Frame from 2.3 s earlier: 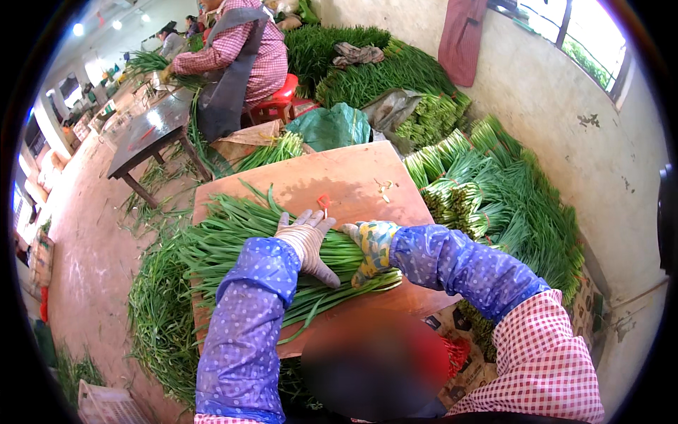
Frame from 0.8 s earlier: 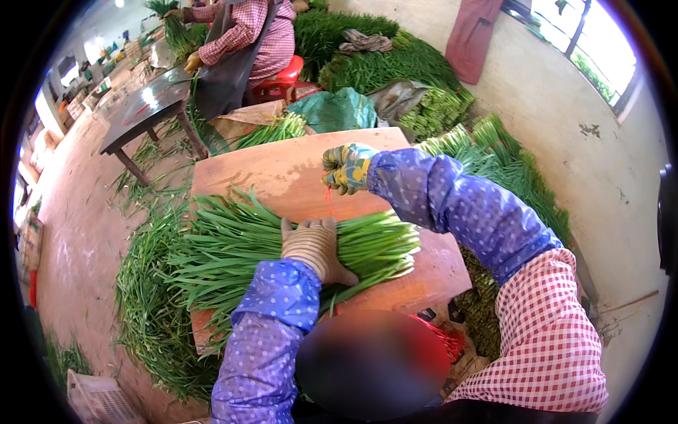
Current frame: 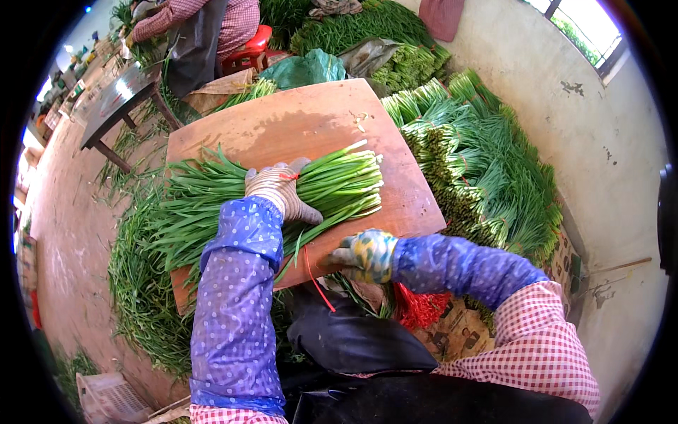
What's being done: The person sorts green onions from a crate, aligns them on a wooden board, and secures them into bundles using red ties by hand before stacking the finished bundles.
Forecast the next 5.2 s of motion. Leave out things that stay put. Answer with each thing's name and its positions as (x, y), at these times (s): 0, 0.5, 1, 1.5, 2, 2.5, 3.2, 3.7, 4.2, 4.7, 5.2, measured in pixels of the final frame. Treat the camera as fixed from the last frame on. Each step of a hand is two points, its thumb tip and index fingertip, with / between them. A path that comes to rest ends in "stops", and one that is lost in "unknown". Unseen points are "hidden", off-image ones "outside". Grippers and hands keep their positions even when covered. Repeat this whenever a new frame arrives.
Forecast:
bunch of green onions: (270, 201) (270, 200) (260, 203) (258, 205) (249, 212) (274, 210) (274, 210) (294, 208) (289, 208) (310, 226) (274, 49)
red tie: (307, 260) (333, 254) (310, 190) (313, 196) (284, 197) (328, 218) (338, 226) (412, 212) (345, 211) (358, 283) (407, 188)
left hand: (321, 222)/(309, 167) (313, 222)/(294, 167) (317, 223)/(293, 166) (321, 223)/(298, 167) (319, 220)/(294, 167) (332, 224)/(307, 164) (325, 226)/(315, 163) (310, 231)/(308, 173) (295, 227)/(285, 172) (386, 294)/(340, 262) (303, 196)/(306, 164)
right hand: (351, 270)/(328, 258) (346, 285)/(347, 282) (323, 178)/(320, 150) (316, 173)/(316, 138) (292, 149)/(297, 155) (363, 260)/(362, 262) (344, 267)/(347, 266) (405, 104)/(386, 106) (344, 231)/(328, 185) (335, 240)/(333, 242) (319, 195)/(306, 112)

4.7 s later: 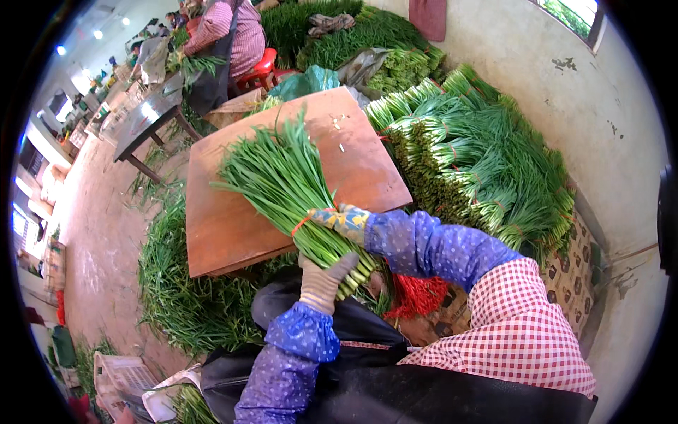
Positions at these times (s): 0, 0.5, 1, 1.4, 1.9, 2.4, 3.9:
bunch of green onions: (293, 201) (249, 78) (216, 188) (243, 199) (257, 181) (262, 179) (262, 181)
red tie: (301, 224) (281, 151) (256, 173) (266, 174) (276, 175) (268, 168) (272, 180)
left hand: (353, 256)/(320, 233) (274, 171)/(285, 154) (294, 183)/(293, 172) (312, 197)/(287, 151) (283, 200)/(280, 154) (283, 185)/(278, 149) (281, 205)/(265, 153)
right hand: (312, 212)/(318, 219) (279, 167)/(274, 115) (272, 187)/(258, 150) (311, 197)/(286, 156) (286, 130)/(284, 106) (281, 190)/(286, 183) (326, 169)/(322, 173)

